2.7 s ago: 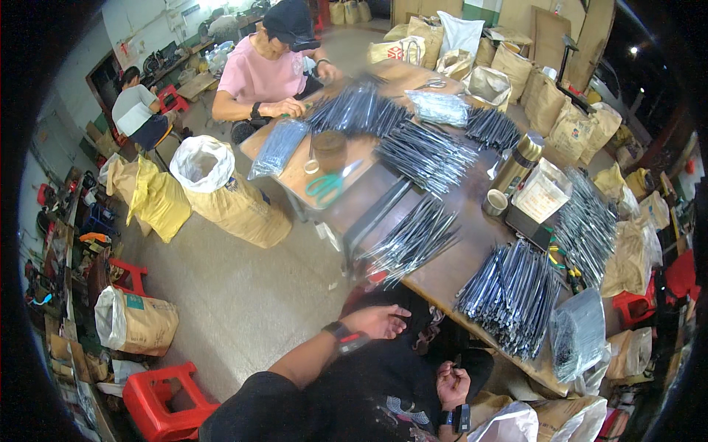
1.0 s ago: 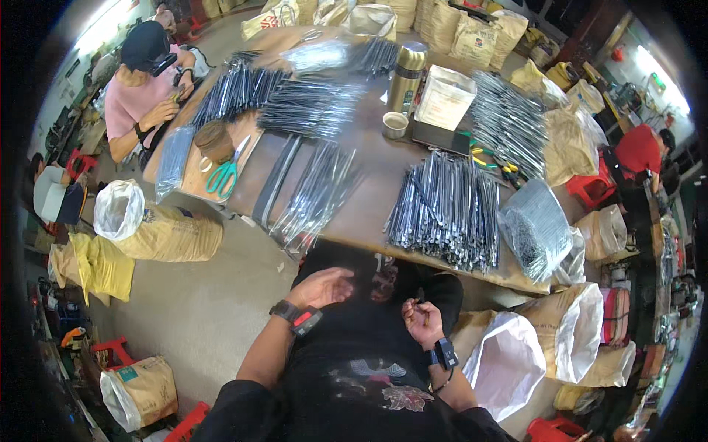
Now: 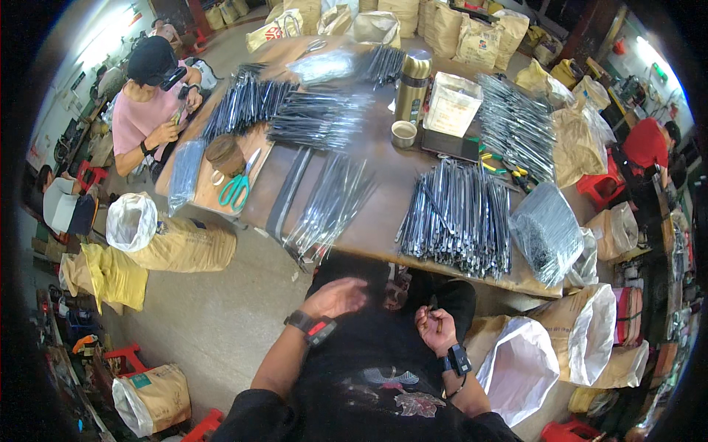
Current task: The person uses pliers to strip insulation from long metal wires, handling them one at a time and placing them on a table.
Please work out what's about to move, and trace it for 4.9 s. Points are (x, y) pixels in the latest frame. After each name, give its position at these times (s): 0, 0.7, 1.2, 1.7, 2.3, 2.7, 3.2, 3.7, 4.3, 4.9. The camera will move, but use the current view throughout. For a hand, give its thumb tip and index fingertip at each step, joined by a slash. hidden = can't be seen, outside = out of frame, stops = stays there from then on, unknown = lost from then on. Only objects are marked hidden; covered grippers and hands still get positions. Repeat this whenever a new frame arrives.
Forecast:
left hand: (351, 279)/(364, 282) (350, 279)/(363, 282) (354, 282)/(364, 286) (359, 282)/(368, 286) (360, 283)/(368, 286) (360, 282)/(367, 285) (360, 282)/(368, 286) (361, 281)/(368, 285) (361, 281)/(370, 282) (374, 271)/(377, 274)

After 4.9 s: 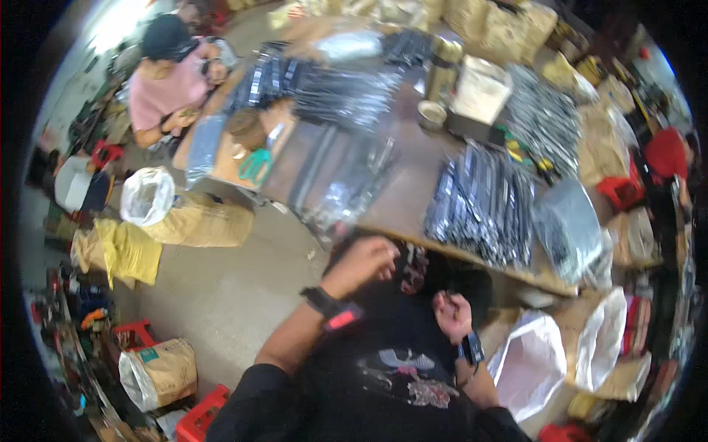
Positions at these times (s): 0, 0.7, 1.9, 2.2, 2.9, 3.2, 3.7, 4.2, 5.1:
long thin metal strip: hidden hidden hidden hidden hidden hidden (425, 179) (499, 288) (455, 275)
left hand: (391, 251)/(394, 254) (416, 207)/(413, 208) (421, 208)/(420, 202) (423, 214)/(418, 207) (422, 214)/(418, 207) (422, 211)/(416, 205) (425, 197)/(421, 196) (461, 304)/(464, 294) (427, 302)/(433, 294)

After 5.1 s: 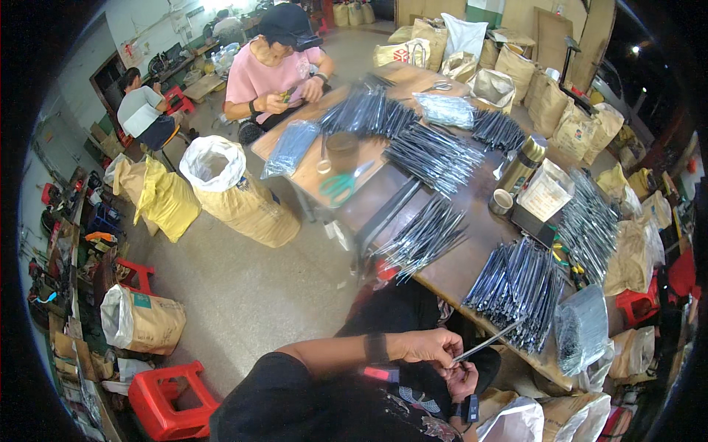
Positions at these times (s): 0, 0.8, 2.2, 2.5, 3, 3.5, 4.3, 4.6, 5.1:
long thin metal strip: (482, 345) (475, 328) (472, 353) (473, 366) (437, 206) (465, 338) (461, 362) stops
left hand: (452, 360)/(458, 356) (455, 347)/(460, 339) (434, 387)/(438, 379) (428, 386)/(435, 379) (445, 261)/(451, 243) (436, 371)/(443, 364) (428, 389)/(435, 384) stops

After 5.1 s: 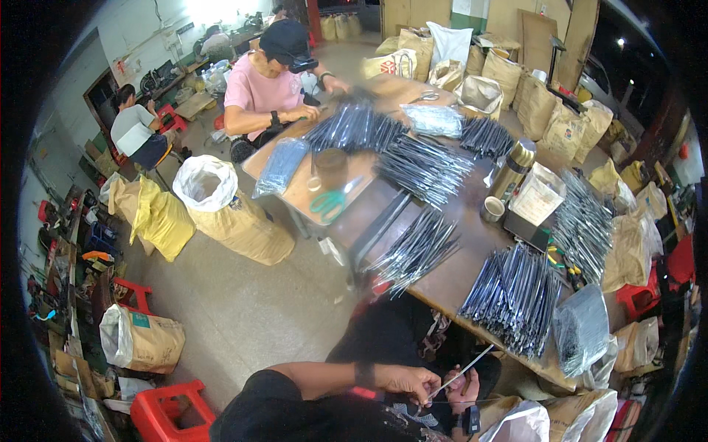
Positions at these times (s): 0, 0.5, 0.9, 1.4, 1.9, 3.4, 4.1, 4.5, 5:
small orange-handled pliers: (464, 378) (464, 383) (462, 373) (462, 377) (461, 378) (534, 395) (544, 383) stops
long thin metal strip: (461, 372) (447, 266) (505, 270) (471, 290) (462, 298) (437, 305) (436, 309) (441, 311) (439, 314)
left hand: (426, 401)/(433, 397) (445, 312)/(452, 297) (495, 304)/(497, 292) (454, 327)/(460, 318) (443, 337)/(450, 328) (428, 348)/(431, 336) (426, 348)/(430, 338) stops
right hand: (474, 364)/(459, 365) (475, 370)/(462, 372) (473, 363)/(459, 364) (472, 366)/(460, 366) (472, 365)/(459, 367) (559, 387)/(552, 387) (564, 376)/(560, 376) stops

